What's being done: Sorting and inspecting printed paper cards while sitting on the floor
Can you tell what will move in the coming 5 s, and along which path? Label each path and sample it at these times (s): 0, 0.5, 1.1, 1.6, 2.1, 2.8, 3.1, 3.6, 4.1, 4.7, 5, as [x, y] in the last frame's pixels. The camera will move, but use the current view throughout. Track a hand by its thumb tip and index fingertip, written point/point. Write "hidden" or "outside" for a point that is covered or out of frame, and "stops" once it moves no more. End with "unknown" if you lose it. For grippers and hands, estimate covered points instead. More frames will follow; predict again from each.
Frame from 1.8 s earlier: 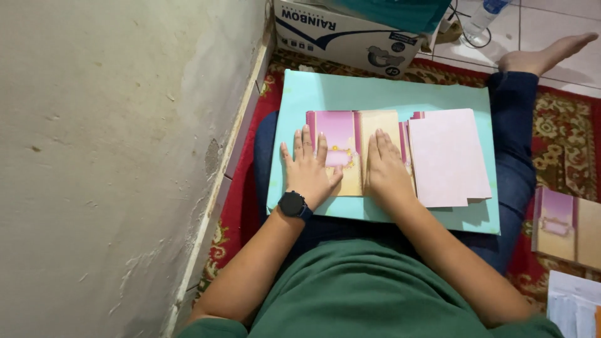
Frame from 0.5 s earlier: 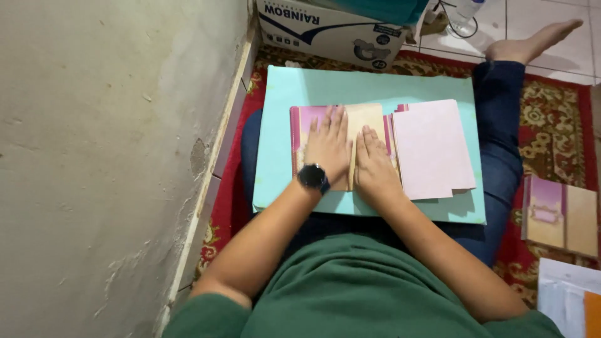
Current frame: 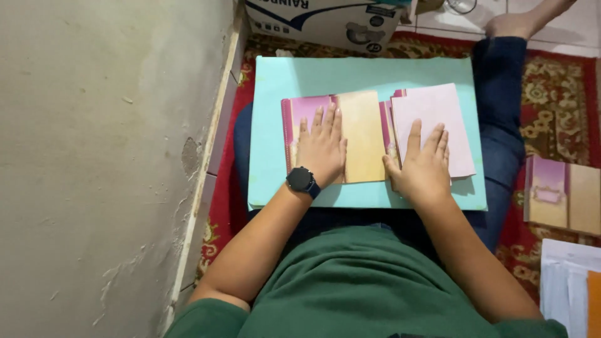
pink and gold invitation card: [429, 134] [425, 142] [360, 120] [334, 139] stops
left hand: [344, 140]/[339, 111] [345, 139]/[336, 110] [284, 120]/[280, 94] [317, 139]/[304, 113] [332, 150]/[313, 118] [329, 148]/[313, 117] [328, 148]/[313, 116] [330, 150]/[315, 122] [344, 111]/[337, 85] [345, 160]/[341, 129] [345, 155]/[341, 123]
right hand: [383, 162]/[418, 121] [456, 140]/[465, 130] [402, 126]/[401, 109] [371, 142]/[378, 117] [376, 141]/[382, 113] [343, 149]/[335, 117] [339, 159]/[326, 130] [357, 150]/[351, 119] [368, 165]/[353, 120] [365, 147]/[361, 137] [389, 154]/[421, 134]

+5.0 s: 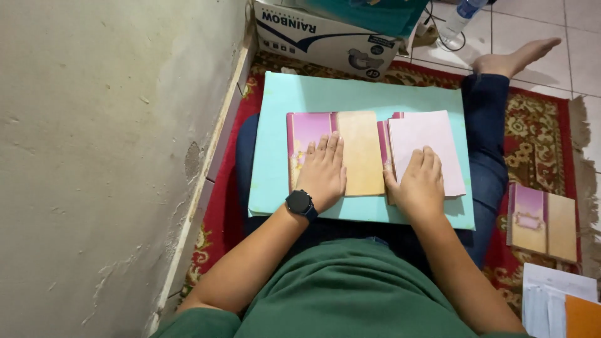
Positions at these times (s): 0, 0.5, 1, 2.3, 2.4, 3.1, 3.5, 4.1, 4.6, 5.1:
stack of unfolded pink and gold cards: [335, 157] [335, 157] [335, 157] [335, 157] [335, 157] [335, 157] [335, 157] [335, 157] [335, 157] [299, 161]
pink and gold invitation card: [424, 156] [427, 149] [344, 146] [335, 157] [335, 157] [335, 157] [335, 157] [335, 157] [335, 157] hidden
left hand: [344, 169]/[341, 139] [337, 167]/[338, 140] [290, 129]/[294, 115] [323, 156]/[294, 128] [325, 157]/[296, 129] [338, 171]/[333, 142] [341, 144]/[333, 119] [339, 188]/[331, 155] [306, 166]/[290, 139] [260, 158]/[262, 142]
right hand: [386, 170]/[416, 153] [467, 151]/[475, 156] [380, 149]/[391, 127] [338, 175]/[334, 148] [337, 171]/[335, 143] [345, 150]/[344, 121] [350, 150]/[345, 122] [337, 144]/[330, 117] [358, 160]/[378, 128] [348, 154]/[360, 129]

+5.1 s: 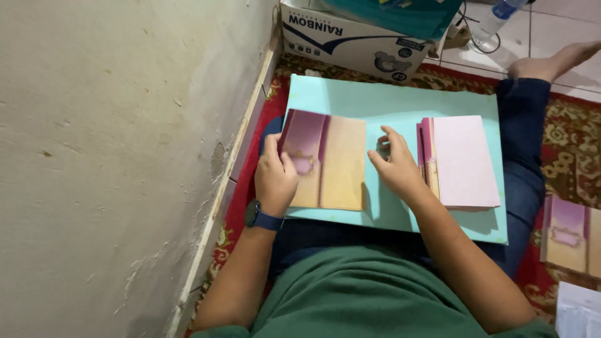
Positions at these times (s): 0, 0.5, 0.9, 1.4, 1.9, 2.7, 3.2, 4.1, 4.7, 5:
mint green lap board: [393, 157] [393, 157] [393, 157] [393, 157] [393, 157] [387, 152] [385, 153] [408, 156] [412, 146] [439, 136]
stack of unfolded pink and gold cards: [322, 161] [381, 159] [375, 147] [353, 153] [361, 157] stops
left hand: [283, 157]/[286, 141] [333, 162]/[326, 147] [331, 156]/[331, 147] [361, 173]/[358, 146] [357, 178]/[349, 146] [294, 140]/[280, 130] [297, 147]/[291, 134] [316, 141]/[312, 127] [315, 137]/[311, 123] [320, 124]/[315, 110]
right hand: [371, 155]/[383, 130] [414, 162]/[411, 149] [404, 170]/[399, 153] [390, 165]/[397, 143] [359, 157]/[344, 126] [491, 154]/[477, 147] [474, 165]/[471, 148] [500, 182]/[497, 161] [505, 171]/[503, 148] [551, 163]/[560, 138]

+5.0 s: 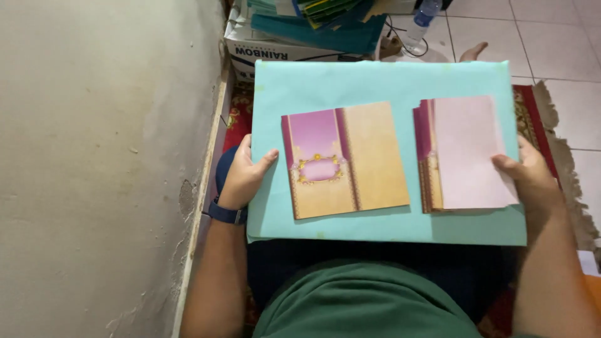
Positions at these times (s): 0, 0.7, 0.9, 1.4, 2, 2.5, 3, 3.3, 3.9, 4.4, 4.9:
mint green lap board: [384, 151] [378, 153] [366, 162] [362, 173] [346, 180] [341, 169] [342, 162] [343, 159] [344, 167] [351, 168] [340, 177]
left hand: [275, 152]/[270, 138] [271, 154]/[266, 139] [269, 164]/[266, 149] [270, 180]/[265, 167] [262, 189]/[258, 179] [259, 167]/[256, 159] [261, 169]/[259, 164] [255, 160]/[260, 164] [240, 185]/[248, 189] [251, 183]/[243, 171] [361, 251]/[360, 251]
right hand: [491, 162]/[500, 134] [485, 161]/[484, 139] [462, 172]/[466, 150] [452, 177]/[453, 160] [428, 180]/[438, 163] [430, 180]/[436, 163] [420, 172]/[433, 141] [408, 169]/[429, 140] [421, 172]/[435, 137] [429, 172]/[444, 140] [388, 194]/[418, 159]

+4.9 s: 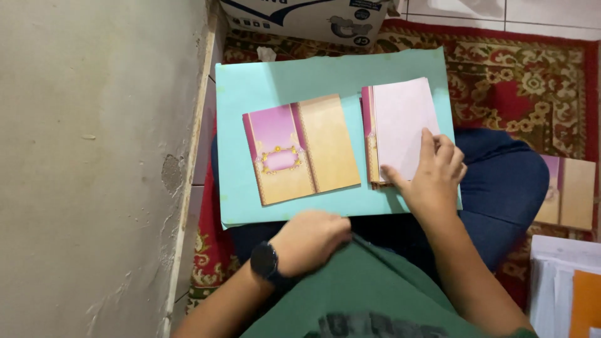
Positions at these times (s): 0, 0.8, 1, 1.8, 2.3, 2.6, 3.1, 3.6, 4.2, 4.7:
pink and gold invitation card: [403, 131] [409, 136] [403, 133] [309, 159] [305, 160] stops
stack of folded pale pink cards: [402, 132] [402, 143] [398, 148] stops
left hand: [346, 234]/[345, 233] [286, 192]/[281, 199] [272, 189]/[269, 190] [245, 184]/[240, 154] [277, 190]/[262, 161] [296, 205]/[263, 165] [300, 215]/[274, 161] [299, 215]/[272, 162] [315, 130]/[303, 99] [315, 165]/[309, 135]
right hand: [385, 170]/[424, 132] [385, 169]/[418, 148] [415, 164]/[420, 160] [347, 181]/[350, 152] [330, 192]/[344, 156] [324, 211]/[339, 160] [310, 209]/[324, 167] [317, 172]/[309, 142] [325, 177]/[320, 144] [326, 179]/[321, 144]

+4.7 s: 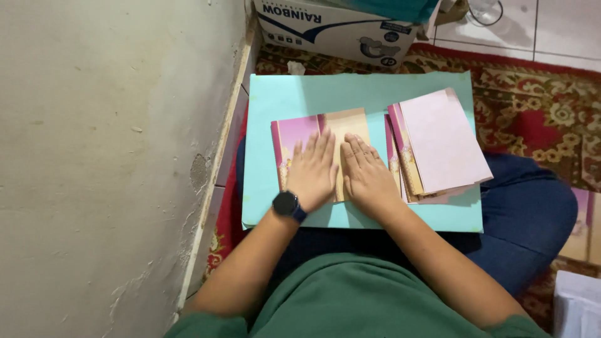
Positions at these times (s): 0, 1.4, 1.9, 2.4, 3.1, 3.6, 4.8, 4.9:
pink and gold invitation card: [439, 142] [426, 142] [377, 131] [327, 156] [327, 155] [326, 155] stops
left hand: [337, 164]/[333, 135] [318, 180]/[324, 152] [274, 170]/[273, 149] [295, 175]/[277, 147] [305, 180]/[282, 149] [307, 180]/[283, 150] [329, 176]/[318, 147] [330, 177]/[320, 146]
right hand: [347, 178]/[344, 144] [455, 162]/[452, 138] [399, 156]/[402, 145] [366, 171]/[367, 152] [367, 168]/[368, 153] [367, 168]/[369, 152] [343, 175]/[334, 138] [342, 174]/[333, 139]

